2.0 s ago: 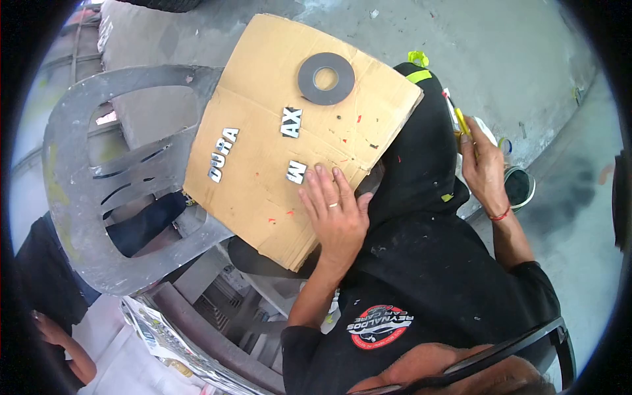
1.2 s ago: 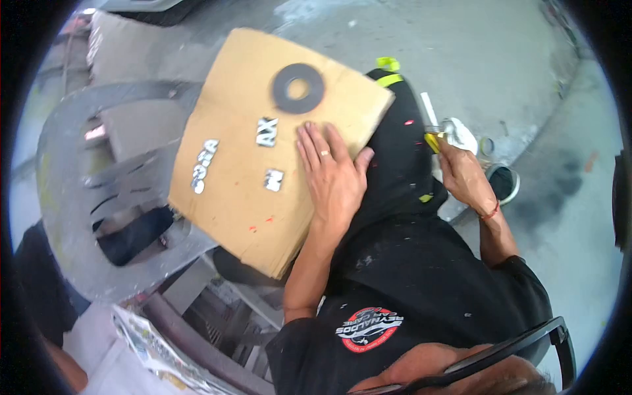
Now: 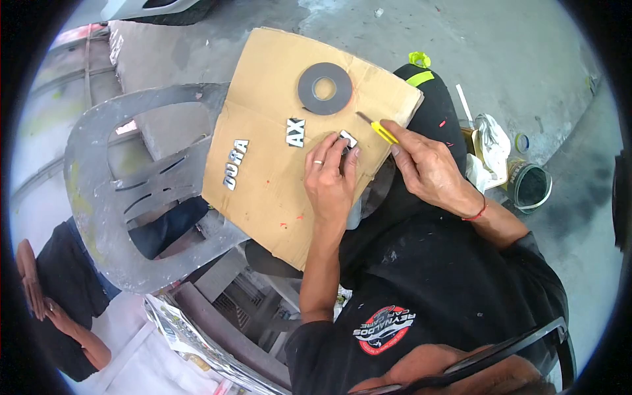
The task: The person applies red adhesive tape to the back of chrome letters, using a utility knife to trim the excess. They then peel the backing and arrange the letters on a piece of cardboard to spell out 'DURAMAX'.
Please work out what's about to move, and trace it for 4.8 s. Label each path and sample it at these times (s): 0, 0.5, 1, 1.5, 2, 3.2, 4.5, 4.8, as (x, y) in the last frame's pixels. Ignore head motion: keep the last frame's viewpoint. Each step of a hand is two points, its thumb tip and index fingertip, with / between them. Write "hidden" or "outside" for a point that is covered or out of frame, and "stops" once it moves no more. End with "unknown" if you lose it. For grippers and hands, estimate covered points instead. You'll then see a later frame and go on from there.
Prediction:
yellow utility knife: (383, 132) (380, 140) (369, 140) (370, 135) (383, 145) (381, 128) (360, 144) (356, 139)
chrome letter M: (348, 139) (357, 136) (356, 135) (356, 136) (356, 136) (362, 164) (336, 167) (341, 168)
left hand: (351, 151)/(344, 139) (358, 148)/(355, 136) (358, 147)/(355, 135) (357, 147)/(354, 136) (357, 147)/(354, 135) (366, 172)/(342, 145) (326, 169)/(319, 170) (338, 171)/(328, 155)
right hand: (398, 153)/(384, 124) (401, 162)/(384, 129) (402, 171)/(381, 139) (399, 164)/(380, 131) (413, 177)/(393, 146) (387, 162)/(376, 144) (357, 177)/(354, 167) (359, 172)/(351, 163)

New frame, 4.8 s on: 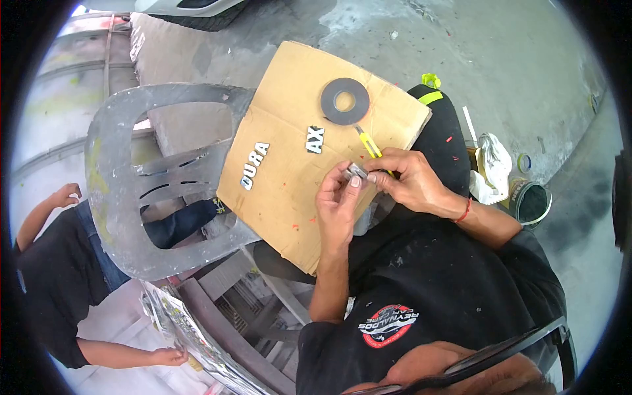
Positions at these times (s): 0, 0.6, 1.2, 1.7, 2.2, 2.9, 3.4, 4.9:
yellow utility knife: (371, 147) (383, 147) (365, 152) (365, 146) (359, 155) (362, 154) (373, 162) (356, 154)
chrome letter M: (357, 173) (350, 152) (349, 155) stops
left hand: (354, 176)/(345, 161) (350, 163)/(342, 150) stops
right hand: (373, 177)/(366, 168) (401, 165)/(386, 137) (390, 178)/(375, 145) (388, 168)/(373, 142) (383, 179)/(368, 151) (390, 184)/(371, 153) (398, 192)/(379, 161) (385, 185)/(367, 153)

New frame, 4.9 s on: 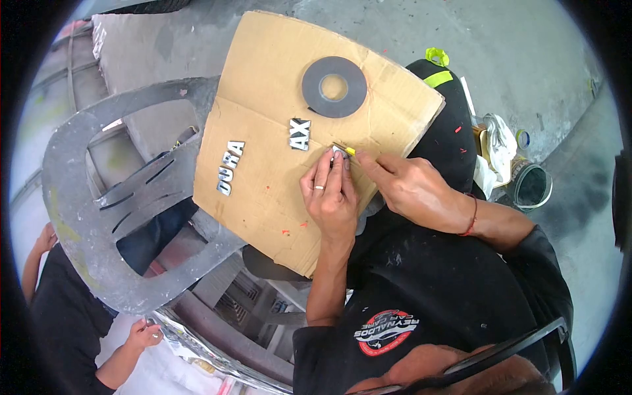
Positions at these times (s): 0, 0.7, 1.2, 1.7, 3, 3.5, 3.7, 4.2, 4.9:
yellow utility knife: (352, 152) (381, 150) (357, 166) (376, 161) (404, 149) (379, 157) (380, 154) (369, 151) (367, 154)
chrome letter M: (339, 154) (338, 157) (349, 198) (324, 198) (352, 140) stops
left hand: (343, 164)/(339, 152) (342, 168)/(332, 153) (348, 202)/(336, 186) (327, 204)/(316, 191) (337, 152)/(334, 132) (338, 150)/(352, 127) (342, 154)/(354, 125) (342, 148)/(357, 127) (350, 149)/(355, 126)
right hand: (387, 188)/(365, 152) (411, 190)/(393, 161) (369, 200)/(358, 185) (391, 195)/(395, 191) (413, 167)/(404, 136) (409, 177)/(387, 152) (407, 175)/(386, 149) (402, 175)/(376, 151) (397, 182)/(369, 155)

